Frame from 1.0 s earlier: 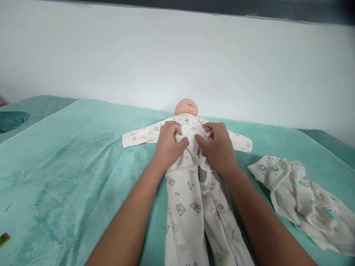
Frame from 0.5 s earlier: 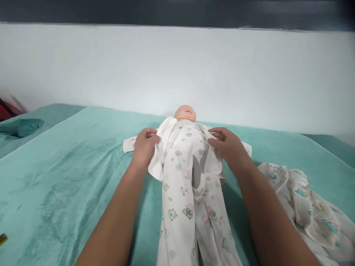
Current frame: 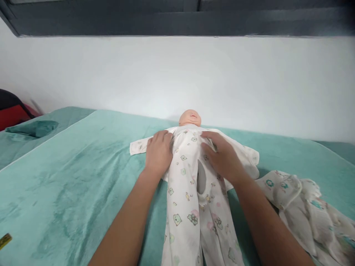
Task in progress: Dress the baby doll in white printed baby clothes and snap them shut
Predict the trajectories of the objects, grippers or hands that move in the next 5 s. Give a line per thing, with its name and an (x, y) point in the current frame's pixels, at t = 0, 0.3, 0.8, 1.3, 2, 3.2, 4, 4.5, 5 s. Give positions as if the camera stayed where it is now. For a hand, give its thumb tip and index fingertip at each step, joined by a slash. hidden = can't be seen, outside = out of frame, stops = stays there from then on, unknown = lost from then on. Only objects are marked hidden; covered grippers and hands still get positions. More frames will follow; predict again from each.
baby doll in printed pants: (190, 159) (190, 159) (189, 158) (190, 157) (202, 154) (189, 152) (203, 149) (197, 154) (191, 147)
white printed baby shirt: (202, 148) (204, 149) (190, 150) (168, 156) (168, 159) (165, 158) (220, 152) (235, 162) (227, 157)
left hand: (167, 145)/(173, 137) (167, 145)/(172, 136) (161, 143)/(160, 136) (160, 143)/(161, 135) (153, 143)/(159, 135) (157, 143)/(158, 136) (199, 140)/(200, 134) (221, 145)/(217, 142) (211, 130)/(212, 127)
right hand: (206, 144)/(202, 136) (190, 155)/(185, 143) (167, 139)/(170, 137) (167, 144)/(172, 143) (183, 132)/(183, 128) (183, 129)/(177, 130) (222, 140)/(223, 128) (227, 139)/(227, 133) (240, 140)/(238, 134)

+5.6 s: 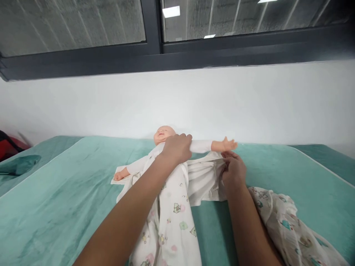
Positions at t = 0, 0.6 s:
white printed baby shirt: (202, 177) (183, 182)
left hand: (185, 151)/(188, 146) (161, 164)/(160, 156)
right hand: (226, 160)/(227, 153) (183, 159)/(183, 157)

